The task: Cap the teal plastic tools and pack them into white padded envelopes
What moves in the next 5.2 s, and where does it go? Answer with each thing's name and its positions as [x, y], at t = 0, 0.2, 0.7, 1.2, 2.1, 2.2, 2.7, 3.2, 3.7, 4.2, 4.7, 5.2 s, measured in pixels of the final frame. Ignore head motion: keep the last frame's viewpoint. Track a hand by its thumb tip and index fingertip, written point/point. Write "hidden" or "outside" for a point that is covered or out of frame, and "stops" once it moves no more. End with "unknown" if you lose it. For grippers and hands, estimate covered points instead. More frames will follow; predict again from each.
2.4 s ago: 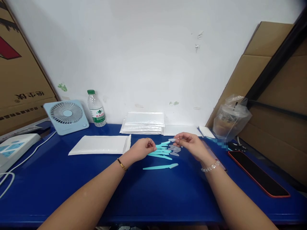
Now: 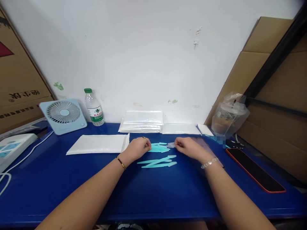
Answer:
teal plastic tool: hidden [155, 145] [158, 144] [163, 158] hidden hidden hidden hidden hidden hidden hidden hidden
teal plastic tool: hidden hidden hidden hidden hidden [157, 147] [158, 145] [158, 158] stops
teal plastic tool: hidden hidden hidden hidden hidden hidden hidden hidden hidden [156, 146] [159, 148] [157, 154]
left hand: [151, 148]/[150, 149] [152, 145]/[149, 146] [154, 147]/[151, 148] [161, 157]/[157, 158] [151, 148]/[150, 149] [151, 147]/[150, 149] [153, 145]/[150, 147] [155, 154]/[154, 154] [152, 150]/[149, 152] [150, 146]/[149, 148] [155, 150]/[152, 151] [151, 148]/[149, 149]
right hand: [177, 147]/[176, 148] [174, 144]/[175, 146] [172, 144]/[171, 142] [177, 144]/[175, 144] [172, 146]/[173, 146] [172, 145]/[173, 145] [172, 144]/[173, 144] [176, 145]/[175, 145] [175, 143]/[175, 144] [174, 144]/[174, 144] [171, 150]/[170, 151] [175, 145]/[174, 146]

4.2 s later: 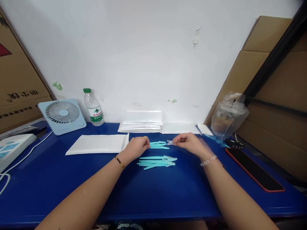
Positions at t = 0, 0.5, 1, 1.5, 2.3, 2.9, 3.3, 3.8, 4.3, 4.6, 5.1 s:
teal plastic tool: [155, 146] [158, 148] [156, 154] [156, 154] [156, 154] [156, 154] [156, 154] [156, 154] hidden hidden hidden
teal plastic tool: hidden hidden hidden [154, 145] [158, 149] [158, 149] [158, 149] hidden hidden hidden hidden
left hand: [149, 146]/[148, 147] [154, 150]/[151, 151] [150, 148]/[149, 149] [149, 144]/[147, 146] [149, 146]/[149, 144] [148, 144]/[147, 146] [149, 144]/[148, 146] [153, 148]/[150, 149] [147, 143]/[147, 144] [149, 143]/[148, 144] [155, 164]/[154, 142]
right hand: [173, 144]/[173, 143] [170, 150]/[169, 151] [174, 144]/[173, 146] [173, 142]/[173, 144] [172, 142]/[172, 142] [171, 144]/[171, 145] [172, 143]/[171, 145] [172, 144]/[170, 145] [175, 144]/[175, 143] [170, 144]/[170, 144] [167, 167]/[161, 144]

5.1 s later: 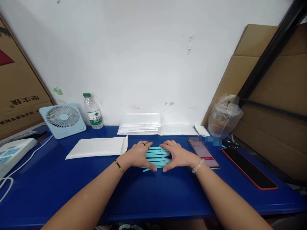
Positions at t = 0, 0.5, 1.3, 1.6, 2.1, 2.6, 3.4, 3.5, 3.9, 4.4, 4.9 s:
white padded envelope: [98, 147] [98, 147] [98, 147] [98, 147] [98, 147] [97, 149] [139, 152] [139, 155] [142, 151] [125, 158] [140, 128]
bunch of teal plastic tools: [157, 158] [162, 170] [165, 161] [159, 171] [162, 161] [179, 158] [182, 134] [175, 129] [162, 114] hidden hidden
left hand: [154, 166]/[153, 144] [154, 178]/[157, 170] [174, 179]/[162, 178] [173, 182]/[169, 178] [172, 184]/[169, 177] [109, 165]/[117, 133] [153, 155]/[155, 137] [156, 151]/[157, 135] [150, 142]/[151, 127] [144, 138]/[146, 131] [132, 129]/[131, 123]
right hand: [166, 168]/[160, 146] [167, 177]/[162, 170] [180, 149]/[161, 135] [150, 164]/[147, 150] [152, 181]/[152, 156] [182, 139]/[182, 147] [193, 115]/[190, 122] [177, 116]/[175, 120] [145, 117]/[146, 114] [150, 115]/[148, 112] [172, 112]/[173, 109]

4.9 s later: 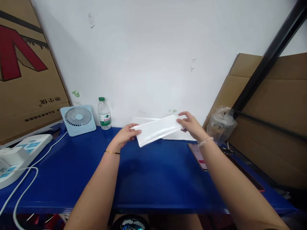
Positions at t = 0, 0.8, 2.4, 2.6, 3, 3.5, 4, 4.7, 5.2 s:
white padded envelope: [159, 129] [149, 122] stops
white padded envelope: [177, 135] [176, 134] [167, 139] [161, 136] [157, 146] [137, 147] [130, 138] [152, 145] [149, 142]
bunch of teal plastic tools: hidden hidden hidden [174, 150] [173, 155] [163, 159] [157, 165] [153, 168] [159, 166]
teal plastic tool: hidden hidden hidden hidden hidden hidden hidden [149, 159] [159, 155]
left hand: [142, 131]/[140, 126] [143, 131]/[137, 121] [155, 136]/[162, 130] [156, 135]/[160, 128] [140, 144]/[150, 133] [118, 147]/[131, 135] [118, 148]/[120, 132] [148, 147]/[148, 141] [156, 157]/[153, 157]
right hand: [177, 119]/[178, 116] [186, 142]/[178, 132] unknown

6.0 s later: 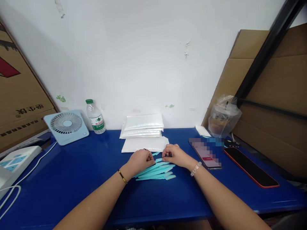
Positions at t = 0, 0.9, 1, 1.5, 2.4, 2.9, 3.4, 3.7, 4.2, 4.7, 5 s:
left hand: [155, 162]/[152, 164] [153, 162]/[151, 159] [154, 166]/[151, 163] [153, 162]/[150, 163] [154, 161]/[152, 156] [152, 162]/[151, 155] [157, 163]/[155, 161] [152, 159]/[150, 160] [156, 162]/[155, 159] [151, 161]/[151, 162] [154, 165]/[153, 163]
right hand: [162, 160]/[164, 159] [166, 157]/[167, 157] [164, 161]/[165, 160] [168, 157]/[169, 156] [165, 166]/[168, 165] [169, 155]/[172, 156] [163, 163]/[166, 163] [169, 156]/[171, 156] [171, 169]/[172, 167] [172, 158]/[173, 159] [170, 181]/[172, 176]

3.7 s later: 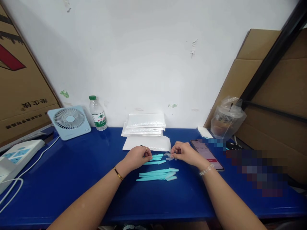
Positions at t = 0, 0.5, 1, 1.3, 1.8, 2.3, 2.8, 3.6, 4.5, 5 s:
teal plastic tool: hidden hidden hidden hidden [159, 181] [159, 181] [159, 181] [157, 171] [154, 171] [154, 171]
clear plastic cap: hidden hidden hidden hidden hidden hidden hidden hidden [173, 147] [165, 153]
left hand: [153, 158]/[151, 159] [158, 161]/[156, 158] [152, 160]/[152, 161] [155, 164]/[154, 162] [154, 162]/[152, 162] [160, 170]/[156, 171] [154, 156]/[149, 161] [159, 167]/[157, 171] [155, 150]/[153, 155] [157, 156]/[156, 160]
right hand: [171, 156]/[173, 156] [172, 169]/[173, 167] [173, 158]/[174, 159] [171, 180]/[172, 176] [172, 158]/[174, 159] [169, 168]/[171, 167] [172, 182]/[172, 174] [167, 166]/[167, 169] [172, 146]/[170, 146] [165, 153]/[165, 158]

